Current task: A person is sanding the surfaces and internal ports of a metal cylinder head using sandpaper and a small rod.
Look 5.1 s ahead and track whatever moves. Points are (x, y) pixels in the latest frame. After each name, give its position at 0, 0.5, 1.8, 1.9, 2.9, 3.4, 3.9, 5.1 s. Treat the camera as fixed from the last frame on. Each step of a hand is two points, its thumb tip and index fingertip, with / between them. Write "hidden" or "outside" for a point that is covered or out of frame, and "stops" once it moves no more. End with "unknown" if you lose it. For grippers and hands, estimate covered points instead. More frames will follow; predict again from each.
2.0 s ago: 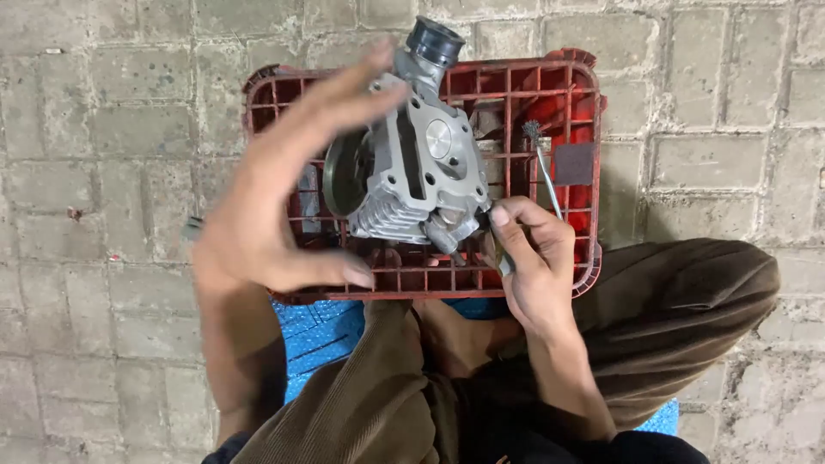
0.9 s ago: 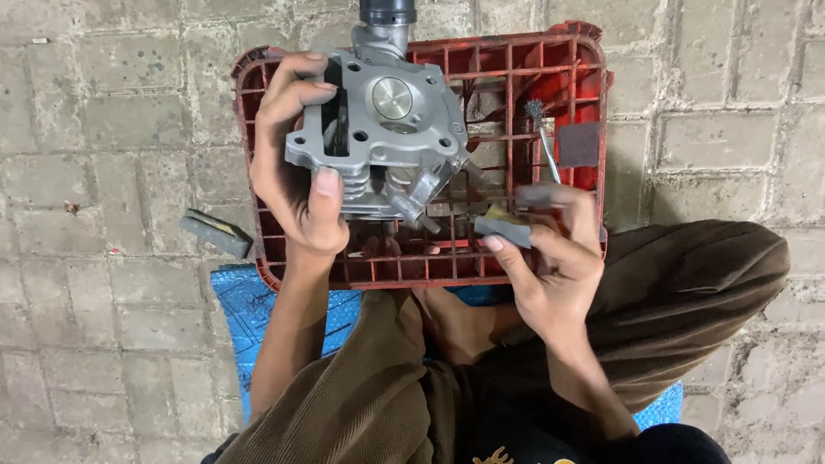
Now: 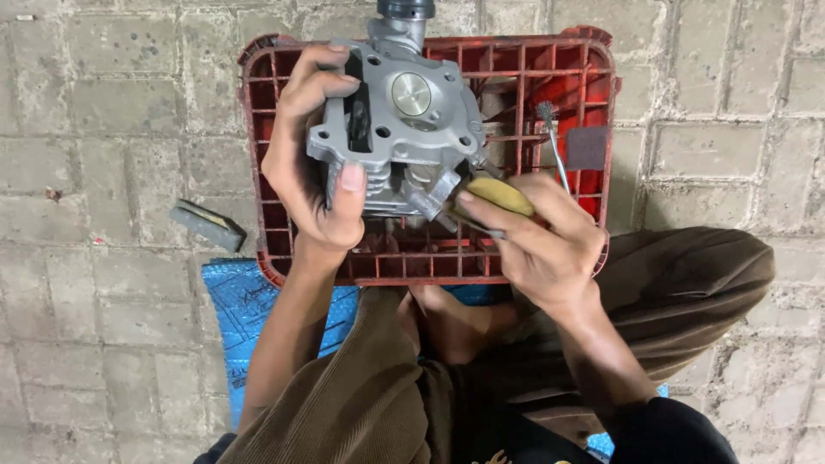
yellow-backed sandpaper sheet: (498, 200) (487, 195) (483, 186) (489, 182) (477, 199) (476, 184) hidden (543, 218)
small folded gray sandpaper: (477, 226) hidden hidden hidden hidden (475, 203) (482, 203) (570, 195)
left hand: (366, 167)/(355, 89) (361, 164)/(351, 88) (370, 165)/(359, 92) (371, 163)/(357, 89) (369, 165)/(358, 93) (377, 168)/(362, 93) (386, 171)/(372, 95) (368, 174)/(361, 99)
right hand: (480, 212)/(466, 199) (488, 197)/(473, 182) (486, 188)/(474, 185) (496, 182)/(474, 175) (478, 203)/(475, 184) (475, 208)/(473, 191) (479, 214)/(480, 194) (539, 203)/(575, 160)

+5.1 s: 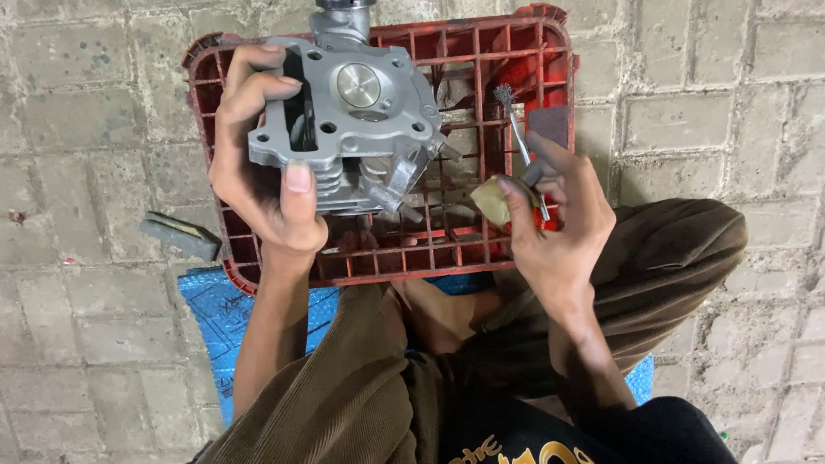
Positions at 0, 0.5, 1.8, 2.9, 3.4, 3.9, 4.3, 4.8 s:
silver metal cylinder head: (348, 124) (343, 120) (337, 118) (393, 136) (397, 134) (402, 132) (397, 134) (396, 131)
yellow-backed sandpaper sheet: (500, 198) (562, 120) (555, 66) stops
small folded gray sandpaper: (532, 174) hidden hidden (521, 269) (525, 249) (498, 253) (508, 254) (549, 262)
thin metal rod with brush tip: (523, 151) (523, 151) (524, 148) (548, 260) (553, 252) (531, 263) (536, 265) (581, 259)
left hand: (310, 167)/(297, 88) (304, 161)/(292, 81) (308, 182)/(289, 71) (443, 193)/(416, 112) (442, 185)/(418, 108) (449, 181)/(420, 98) (443, 181)/(416, 103) (442, 184)/(418, 105)
right hand: (503, 184)/(534, 137) (567, 93)/(581, 77) (536, 174)/(562, 165) (519, 278)/(512, 240) (518, 236)/(522, 226) (497, 283)/(491, 232) (496, 270)/(505, 235) (539, 265)/(540, 236)

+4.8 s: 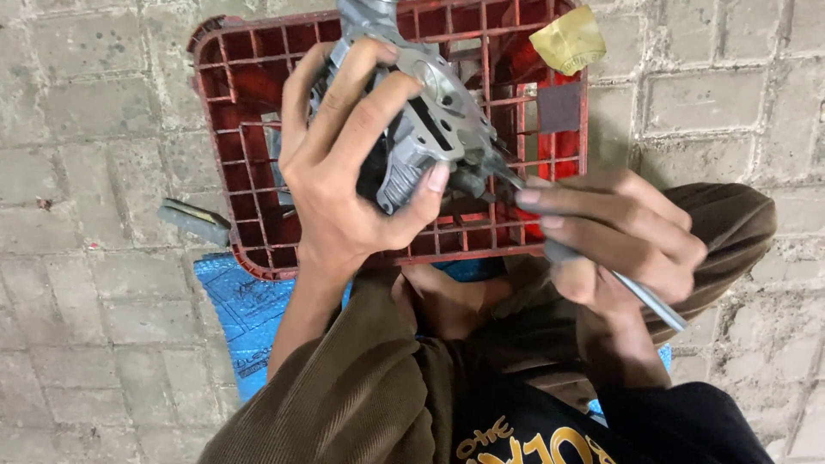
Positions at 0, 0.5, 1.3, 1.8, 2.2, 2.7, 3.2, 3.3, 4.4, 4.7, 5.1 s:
small folded gray sandpaper: (559, 250) (533, 243) (522, 267) (544, 257) (494, 239) (489, 222) (504, 210) (503, 207) (526, 228) (525, 227) (530, 179)
thin metal rod with brush tip: (588, 245) (564, 244) (550, 272) (560, 265) (515, 248) (519, 240) (520, 239) (519, 239) (560, 239) (562, 242) (566, 190)
left hand: (446, 168)/(420, 86) (447, 165)/(418, 86) (453, 167)/(424, 90) (448, 170)/(415, 90) (455, 167)/(422, 89) (454, 170)/(419, 91) (463, 169)/(421, 92) (463, 166)/(417, 87) (459, 155)/(413, 86) stops
right hand: (549, 253)/(550, 223) (527, 242)/(523, 219) (514, 284)/(523, 239) (537, 236)/(546, 235) (485, 226)/(491, 212) (477, 212)/(498, 202) (495, 195)/(518, 218) (496, 194)/(519, 220) (535, 221)/(559, 218) (534, 229)/(562, 229) (525, 187)/(537, 157)

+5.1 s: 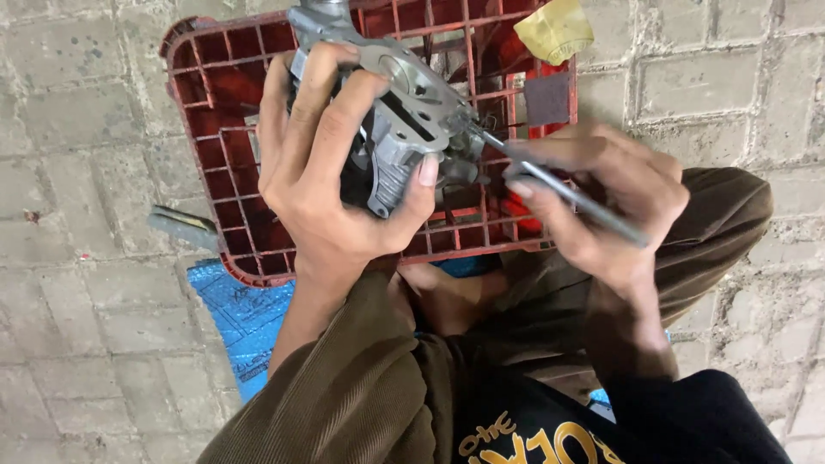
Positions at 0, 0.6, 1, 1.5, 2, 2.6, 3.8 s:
small folded gray sandpaper: (517, 173) (547, 200) (576, 205) (552, 224) (567, 225) (532, 226) (536, 223)
thin metal rod with brush tip: (554, 183) (584, 197) (616, 209) (591, 211) (614, 221) (583, 225) (584, 221)
right hand: (512, 181)/(523, 149) (535, 182)/(522, 177) (563, 196)/(550, 187) (537, 211)/(529, 192) (560, 220)/(556, 195) (523, 213)/(513, 205) (548, 228)/(513, 201)

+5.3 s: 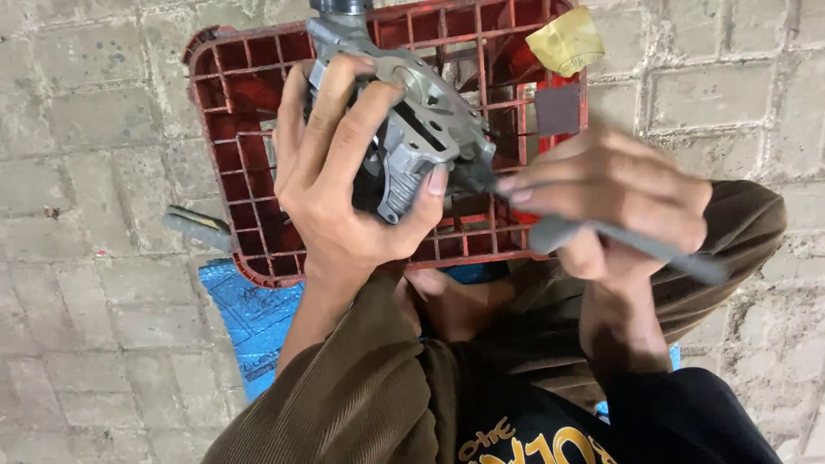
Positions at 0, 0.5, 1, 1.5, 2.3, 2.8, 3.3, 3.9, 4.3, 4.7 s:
silver metal cylinder head: (393, 129) (393, 123) (397, 122) (395, 125) (396, 121) (394, 122) (393, 122) (393, 119) (396, 107) (391, 108)
small folded gray sandpaper: (552, 233) (531, 237) hidden hidden hidden hidden hidden hidden hidden hidden
thin metal rod with brush tip: (599, 227) (569, 236) (560, 222) (552, 230) (546, 207) (563, 225) (557, 212) (543, 227) (546, 199) (559, 210)
left hand: (449, 167)/(400, 88) (449, 160)/(401, 83) (451, 158)/(403, 86) (449, 160)/(401, 85) (459, 150)/(411, 78) (455, 149)/(407, 80) (455, 152)/(406, 80) (460, 150)/(408, 76) (465, 136)/(417, 61) (463, 132)/(418, 59)
right hand: (549, 223)/(528, 202) (509, 236)/(506, 209) (514, 218)/(509, 196) (511, 220)/(501, 199) (509, 197)/(511, 195) (520, 215)/(514, 201) (517, 188)/(506, 184) (502, 214)/(500, 200) (501, 177)/(492, 172) (509, 200)/(510, 188)

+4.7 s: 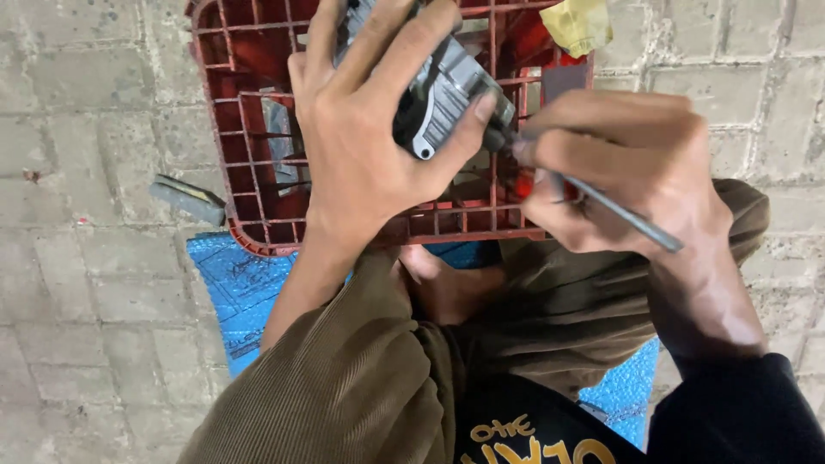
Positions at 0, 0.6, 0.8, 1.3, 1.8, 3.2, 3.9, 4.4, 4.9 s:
silver metal cylinder head: (418, 68) (422, 72) (426, 74) (425, 73) (425, 75) (426, 83) (435, 78) (442, 77) (441, 74)
thin metal rod with brush tip: (584, 188) (561, 173) (587, 190) (586, 195) (577, 200) (570, 193) (571, 194) (652, 177) (538, 154)
left hand: (489, 102)/(454, 13) (490, 107)/(454, 17) (486, 116)/(459, 22) (490, 109)/(457, 18) (494, 108)/(454, 17) (484, 115)/(452, 41) (489, 115)/(460, 29) (482, 121)/(446, 39) (481, 116)/(442, 35)
right hand: (531, 176)/(535, 163) (520, 154)/(519, 152) (538, 178)/(534, 162) (534, 174)/(537, 159) (530, 171)/(545, 174) (508, 186)/(521, 159) (541, 161)/(546, 156) (627, 153)/(638, 147) (481, 223)/(532, 118)

